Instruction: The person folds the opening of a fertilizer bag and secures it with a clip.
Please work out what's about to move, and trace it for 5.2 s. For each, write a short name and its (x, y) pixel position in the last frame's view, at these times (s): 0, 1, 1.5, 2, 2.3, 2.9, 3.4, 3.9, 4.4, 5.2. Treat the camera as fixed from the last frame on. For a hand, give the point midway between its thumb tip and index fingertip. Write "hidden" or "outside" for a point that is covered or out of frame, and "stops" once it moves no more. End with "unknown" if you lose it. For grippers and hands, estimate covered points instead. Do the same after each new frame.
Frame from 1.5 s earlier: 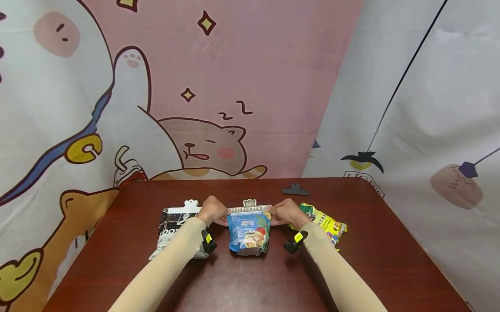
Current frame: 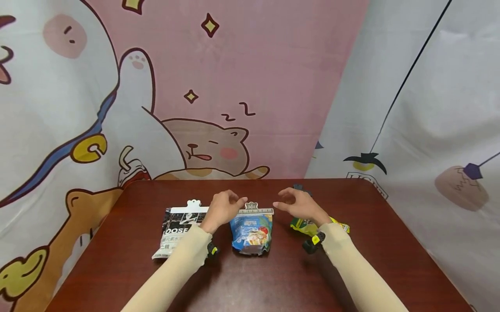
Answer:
yellow and green fertilizer bag: (316, 228) (316, 228) (316, 228) (316, 228) (320, 228) (319, 228) (319, 225) (320, 222) stops
left hand: (249, 200) (292, 205) (302, 223) (303, 227) (308, 231) (309, 230) (306, 223) (307, 215) (305, 208) (305, 210)
right hand: (283, 200) (317, 198) (321, 199) (321, 208) (321, 209) (322, 209) (326, 204) (332, 201) (338, 204) (340, 210)

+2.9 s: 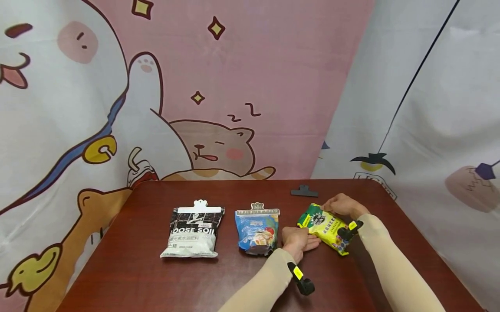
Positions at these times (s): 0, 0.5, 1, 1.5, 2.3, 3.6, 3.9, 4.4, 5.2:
yellow and green fertilizer bag: (325, 228) (324, 225) (325, 222) (322, 217) (323, 221) (322, 222) (322, 224) (323, 227) (326, 229)
left hand: (316, 231) (313, 223) (313, 215) (311, 209) (311, 210) (314, 212) (314, 214) (315, 215) (329, 216)
right hand: (329, 209) (333, 205) (339, 202) (344, 205) (347, 210) (342, 211) (341, 213) (341, 216) (333, 216)

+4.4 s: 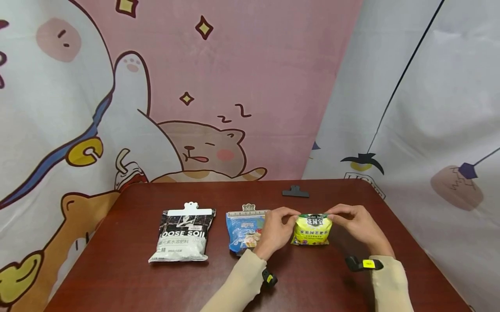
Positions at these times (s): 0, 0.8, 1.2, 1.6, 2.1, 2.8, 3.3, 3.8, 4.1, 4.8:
left hand: (306, 216) (320, 217) (320, 217) (319, 218) (315, 220) (311, 219) (311, 219) (306, 219) stops

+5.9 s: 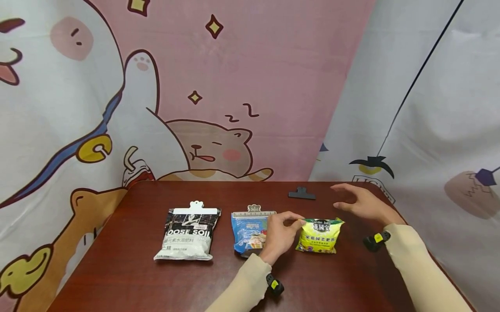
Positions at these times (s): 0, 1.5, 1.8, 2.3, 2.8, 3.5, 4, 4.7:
black bag clip: (302, 194) (302, 194) (302, 194) (302, 194) (303, 196) (307, 195) (312, 195) (318, 193)
right hand: (339, 197) (310, 191) (307, 192) (308, 193) (310, 194) (313, 191) (317, 191) (324, 189)

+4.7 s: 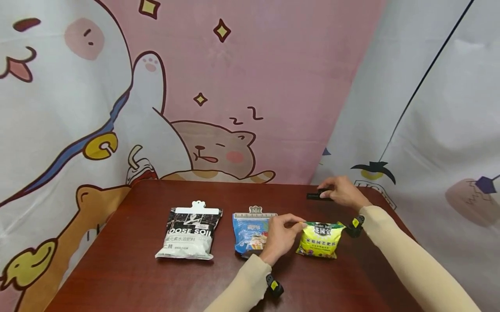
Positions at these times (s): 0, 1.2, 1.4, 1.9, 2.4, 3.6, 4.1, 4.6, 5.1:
black bag clip: (320, 196) (327, 203) (326, 204) (325, 211) (322, 218) (317, 218) stops
right hand: (325, 193) (333, 199) (332, 201) (330, 208) (328, 214) (320, 218) (328, 215) (337, 220) (339, 221)

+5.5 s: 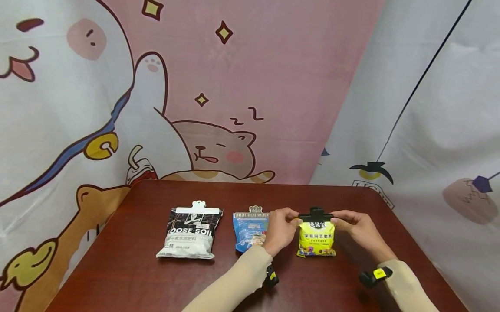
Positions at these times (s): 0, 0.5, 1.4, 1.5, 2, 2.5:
right hand: (337, 218) (336, 216) (329, 218) stops

